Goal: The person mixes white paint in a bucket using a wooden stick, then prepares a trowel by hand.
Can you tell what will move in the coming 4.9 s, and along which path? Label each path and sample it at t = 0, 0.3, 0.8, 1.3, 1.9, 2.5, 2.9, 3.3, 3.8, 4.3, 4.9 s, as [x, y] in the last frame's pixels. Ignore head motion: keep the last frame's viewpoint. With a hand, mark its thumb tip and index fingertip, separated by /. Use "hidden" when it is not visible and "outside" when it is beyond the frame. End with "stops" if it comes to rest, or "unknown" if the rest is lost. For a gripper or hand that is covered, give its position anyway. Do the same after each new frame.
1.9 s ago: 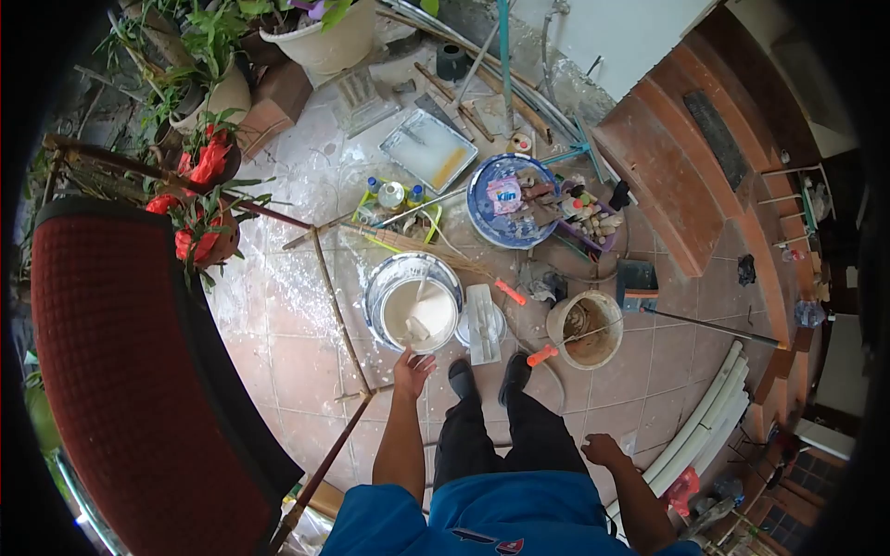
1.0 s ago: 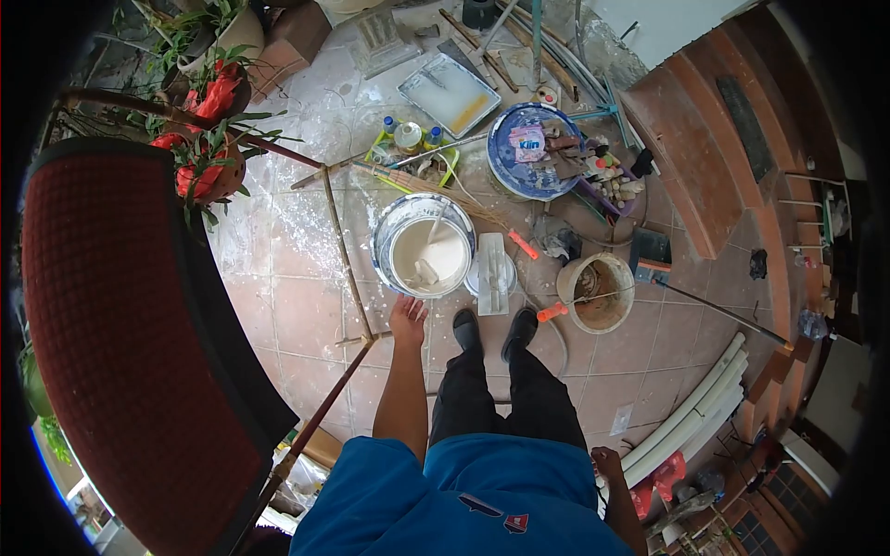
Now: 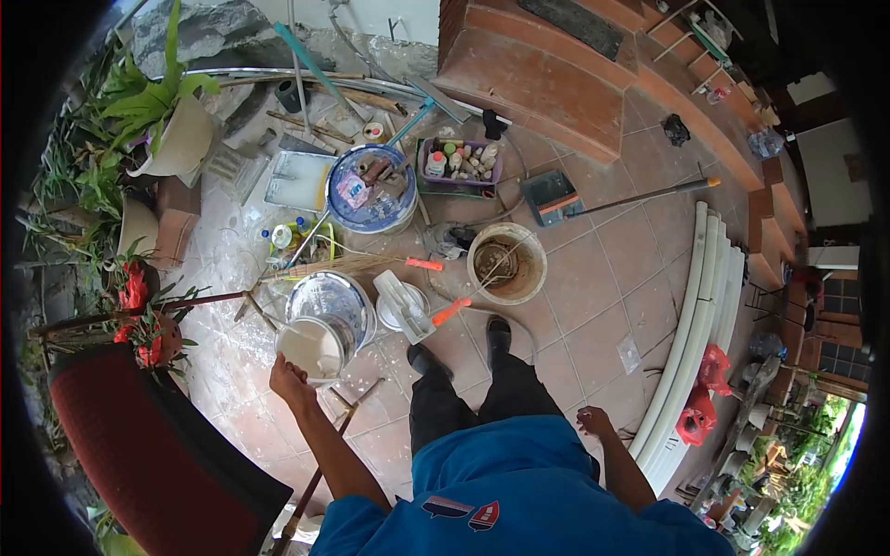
white and green paint bucket: [316, 347] [343, 367] [395, 335] [497, 262] [571, 251] [565, 227] [564, 179] [558, 186] [524, 178] [464, 113] [461, 93]
long-handled blue dustpan: [552, 199] [552, 199] [552, 199] [627, 161] [639, 160] [581, 188] stops
left hand: [278, 353]/[284, 362] [286, 375]/[296, 383] [328, 348]/[334, 354] [410, 298]/[416, 308] [506, 291]/[511, 295] [503, 267]/[505, 275] [517, 234]/[522, 241] [511, 228]/[519, 232] [484, 223]/[489, 229] [449, 160]/[463, 165] [484, 118]/[491, 108]
right hand: [578, 417]/[576, 416] [612, 384]/[610, 386] [671, 281]/[675, 275] [677, 163]/[677, 167] [696, 138]/[695, 139] [695, 134]/[691, 135] [682, 179]/[678, 179] [663, 180]/[659, 181] [647, 151]/[644, 152] [523, 44]/[525, 45] [329, 3]/outside

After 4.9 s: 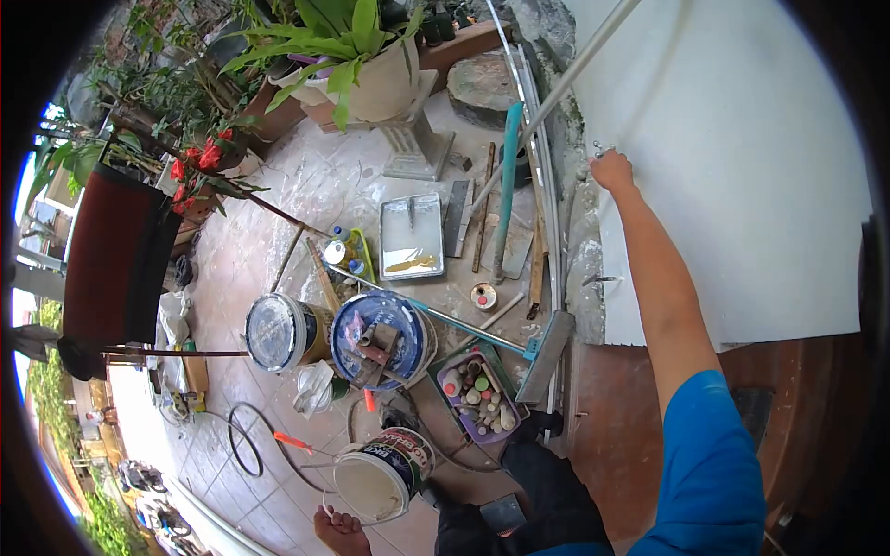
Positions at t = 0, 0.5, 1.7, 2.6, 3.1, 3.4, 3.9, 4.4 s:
white and green paint bucket: [381, 474] [378, 501] outside [183, 554] [156, 524] [138, 510] [125, 481] [117, 453]
left hand: [317, 507]/[326, 515] [330, 530]/[339, 534] outside outside [153, 523]/[156, 520] [135, 508]/[137, 505] [122, 480]/[126, 479] [110, 460]/[112, 457]
right hand: [590, 161]/[607, 161] [609, 152]/[607, 150] [441, 530]/[446, 521] [232, 517]/[237, 519] [170, 513]/[175, 510] [152, 503]/[155, 499] [125, 477]/[127, 480] [116, 450]/[117, 452]

